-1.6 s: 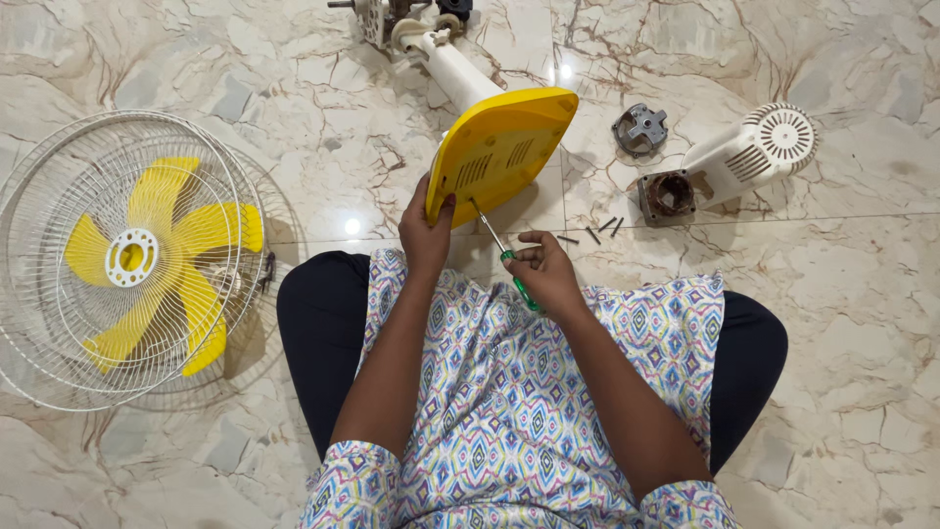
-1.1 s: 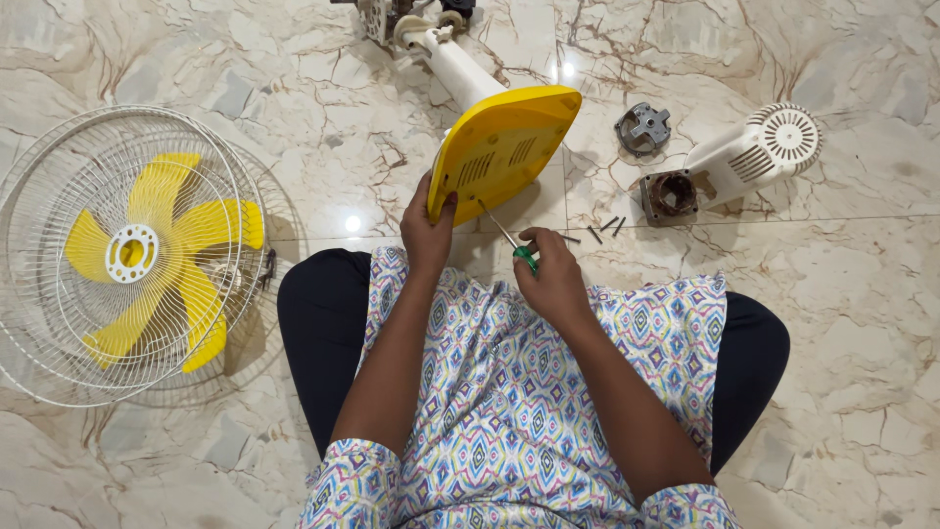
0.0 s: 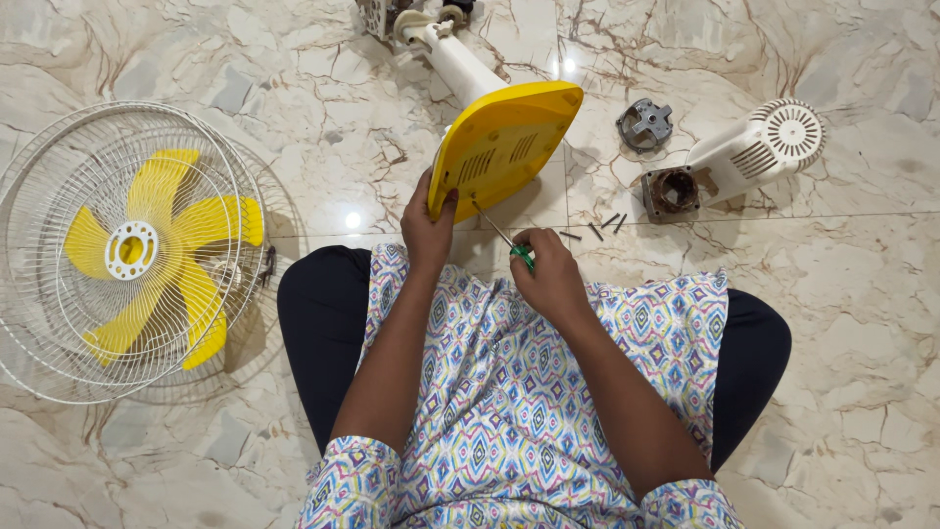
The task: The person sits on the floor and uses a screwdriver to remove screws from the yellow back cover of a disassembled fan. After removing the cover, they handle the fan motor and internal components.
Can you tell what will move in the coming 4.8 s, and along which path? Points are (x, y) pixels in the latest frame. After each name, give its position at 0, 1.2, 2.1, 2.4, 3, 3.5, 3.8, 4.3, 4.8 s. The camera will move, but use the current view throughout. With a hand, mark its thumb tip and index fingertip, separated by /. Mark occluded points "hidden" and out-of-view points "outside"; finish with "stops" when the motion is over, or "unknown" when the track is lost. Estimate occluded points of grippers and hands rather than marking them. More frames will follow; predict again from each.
green-handled screwdriver: (515, 247) (513, 243) (512, 238) (531, 235) (585, 227) (623, 184) (609, 187) stops
white fan stand with yellow base and motor: (496, 129) (497, 131) (498, 132) (490, 140) (481, 149) (494, 147) (498, 144) (513, 140) (513, 140)
left hand: (455, 190)/(435, 165) (455, 190)/(435, 166) (454, 195)/(437, 172) (452, 209)/(420, 195) (463, 229)/(468, 233) (470, 219)/(474, 220) (472, 219)/(478, 220) (522, 236)/(517, 239) (535, 242)/(531, 232)
right hand: (516, 256)/(519, 240) (514, 250)/(517, 239) (506, 247)/(518, 234) (523, 246)/(537, 232) (590, 237)/(597, 219) (629, 195)/(635, 174) (616, 197)/(620, 180) (618, 193)/(622, 179) (622, 193)/(627, 179)

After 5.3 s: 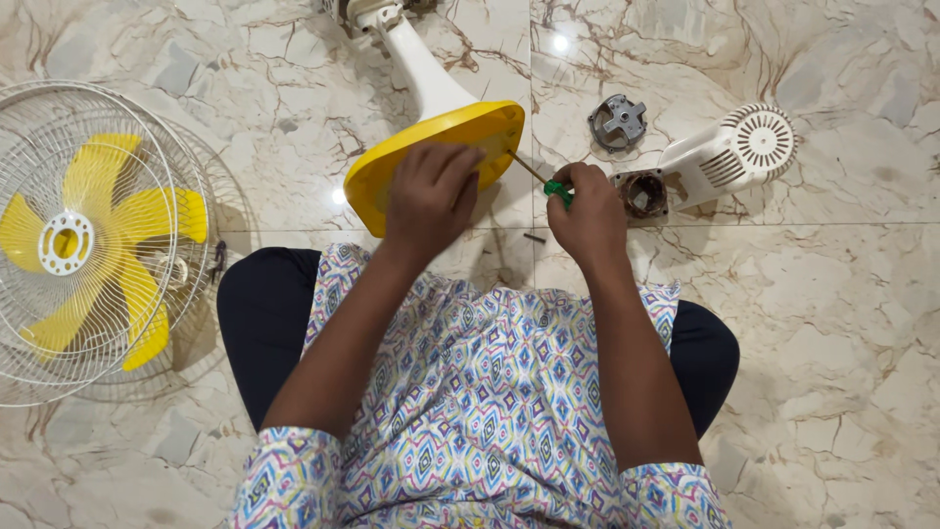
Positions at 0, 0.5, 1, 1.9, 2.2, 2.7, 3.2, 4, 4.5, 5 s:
green-handled screwdriver: (548, 185) (553, 187) (553, 186) (511, 197) (483, 199) (456, 194) (453, 180) (451, 179) (453, 178) (447, 186)
white fan stand with yellow base and motor: (438, 132) (460, 141) (460, 140) (398, 127) (372, 125) (379, 122) (392, 117) (390, 116) (389, 114) (376, 118)
left hand: (472, 176)/(478, 153) (465, 139)/(455, 105) (444, 121)/(449, 115) (362, 120)/(371, 96) (324, 120)/(329, 103) (317, 135)/(307, 127) (336, 146)/(330, 137) (333, 148)/(326, 130) (334, 160)/(321, 126) (363, 160)/(311, 121)
right hand: (557, 195)/(561, 182) (560, 198)/(565, 184) (561, 196)/(568, 183) (510, 205)/(509, 197) (479, 209)/(477, 203) (455, 212)/(458, 189) (455, 202)/(461, 175) (452, 201)/(459, 175) (457, 202)/(462, 175) (457, 201)/(453, 189)

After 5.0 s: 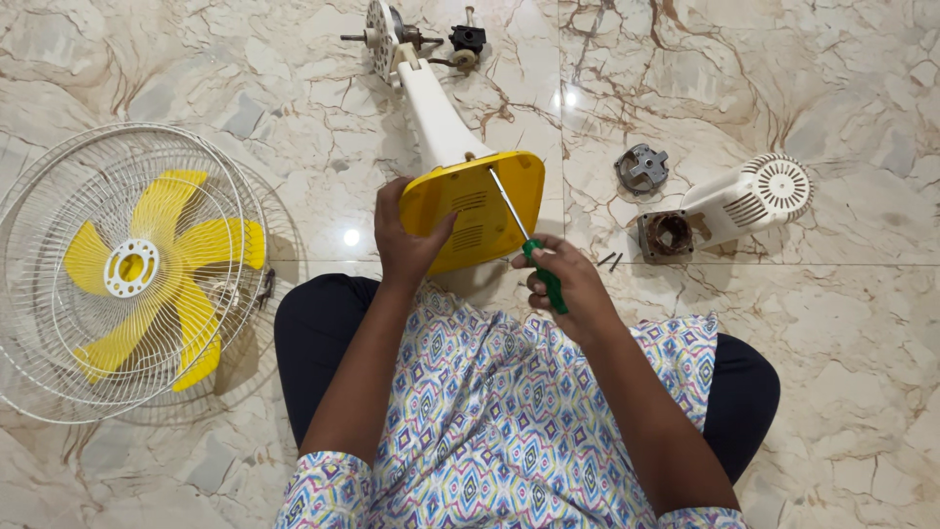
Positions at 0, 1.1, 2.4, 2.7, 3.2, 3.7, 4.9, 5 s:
white fan stand with yellow base and motor: (464, 179) (475, 177) (474, 176) (474, 176) (474, 176) (480, 170) stops
left hand: (450, 216)/(412, 182) (456, 215)/(421, 190) (456, 216)/(423, 191) (454, 217)/(422, 190) (454, 217)/(423, 193) (446, 220)/(418, 201) (480, 202)/(472, 149) (473, 196)/(474, 148)
right hand: (538, 253)/(531, 242) (518, 259)/(532, 245) (542, 246)/(542, 227) (526, 249)/(535, 234) (543, 239)/(525, 240) (540, 234)/(528, 239) (542, 264)/(556, 246) (540, 265)/(552, 250)

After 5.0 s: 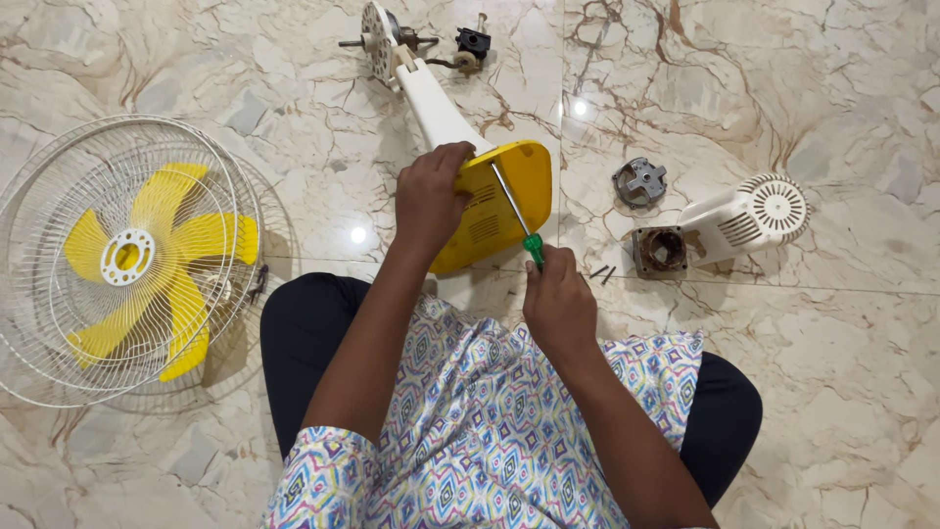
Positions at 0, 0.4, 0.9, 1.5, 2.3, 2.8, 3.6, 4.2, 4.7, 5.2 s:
right hand: (530, 266)/(543, 252) (548, 257)/(533, 264) (522, 249)/(533, 255) (528, 247)/(540, 237) (525, 248)/(507, 252) (512, 249)/(525, 248) (531, 250)/(519, 246) (517, 251)/(531, 242) (528, 251)/(523, 243) (510, 250)/(520, 241)

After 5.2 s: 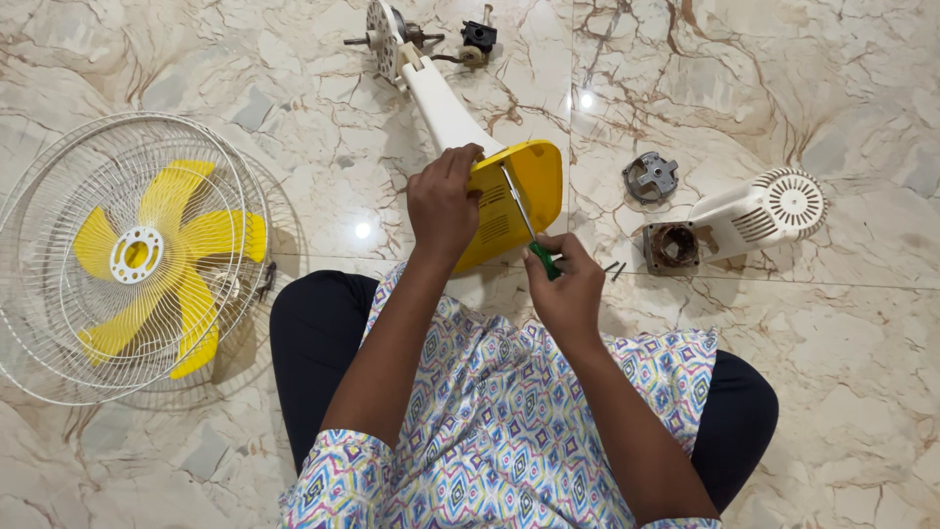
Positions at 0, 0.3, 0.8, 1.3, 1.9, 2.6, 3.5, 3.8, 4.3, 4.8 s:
green-handled screwdriver: (533, 241) (536, 227) (532, 241) (547, 234) (533, 242) (536, 242) (549, 231) (539, 239) (552, 231) (539, 243)
right hand: (527, 249)/(537, 240) (542, 251)/(538, 234) (550, 247)/(538, 243) (545, 246)/(542, 239) (544, 246)/(532, 236) (548, 244)/(536, 233) (542, 239)/(566, 214) (554, 248)/(545, 233) (560, 250)/(559, 235) (545, 247)/(542, 233)

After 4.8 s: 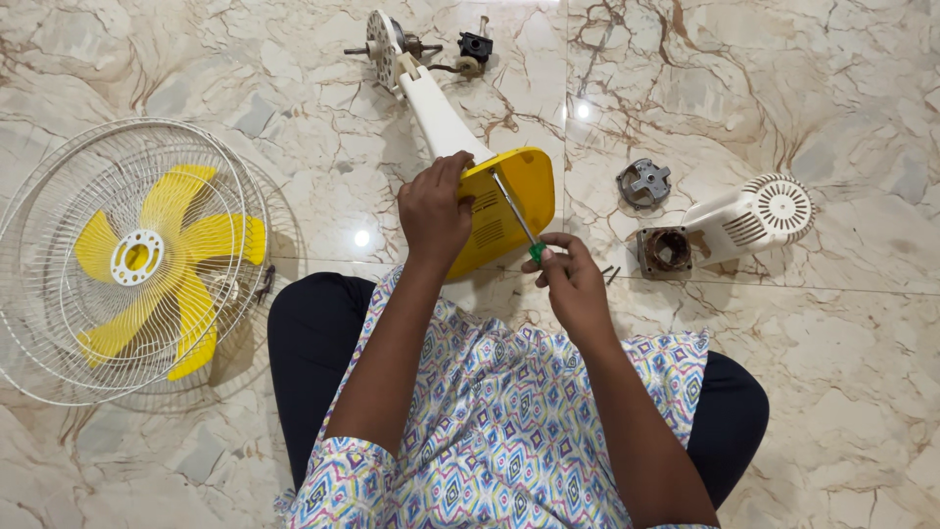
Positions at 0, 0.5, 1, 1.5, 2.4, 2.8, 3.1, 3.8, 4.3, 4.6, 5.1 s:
green-handled screwdriver: (535, 245) (540, 239) (542, 239) (535, 245) (544, 239) (543, 238) (541, 240) (549, 237) (553, 235) (569, 229) (578, 228)
left hand: (467, 200)/(467, 158) (466, 200)/(466, 157) (465, 199)/(466, 156) (468, 199)/(468, 157) (466, 200)/(465, 158) (464, 200)/(466, 158) (464, 200)/(465, 158) (464, 201)/(464, 158) (471, 198)/(465, 151) (485, 184)/(484, 171) (481, 179)/(482, 173)
right hand: (541, 249)/(537, 236) (537, 255)/(555, 229) (545, 254)/(561, 233) (546, 249)/(538, 237) (551, 247)/(565, 236) (550, 249)/(558, 237) (559, 249)/(560, 236) (552, 254)/(565, 239) (557, 253)/(570, 239) (573, 248)/(589, 233) (580, 247)/(599, 233)

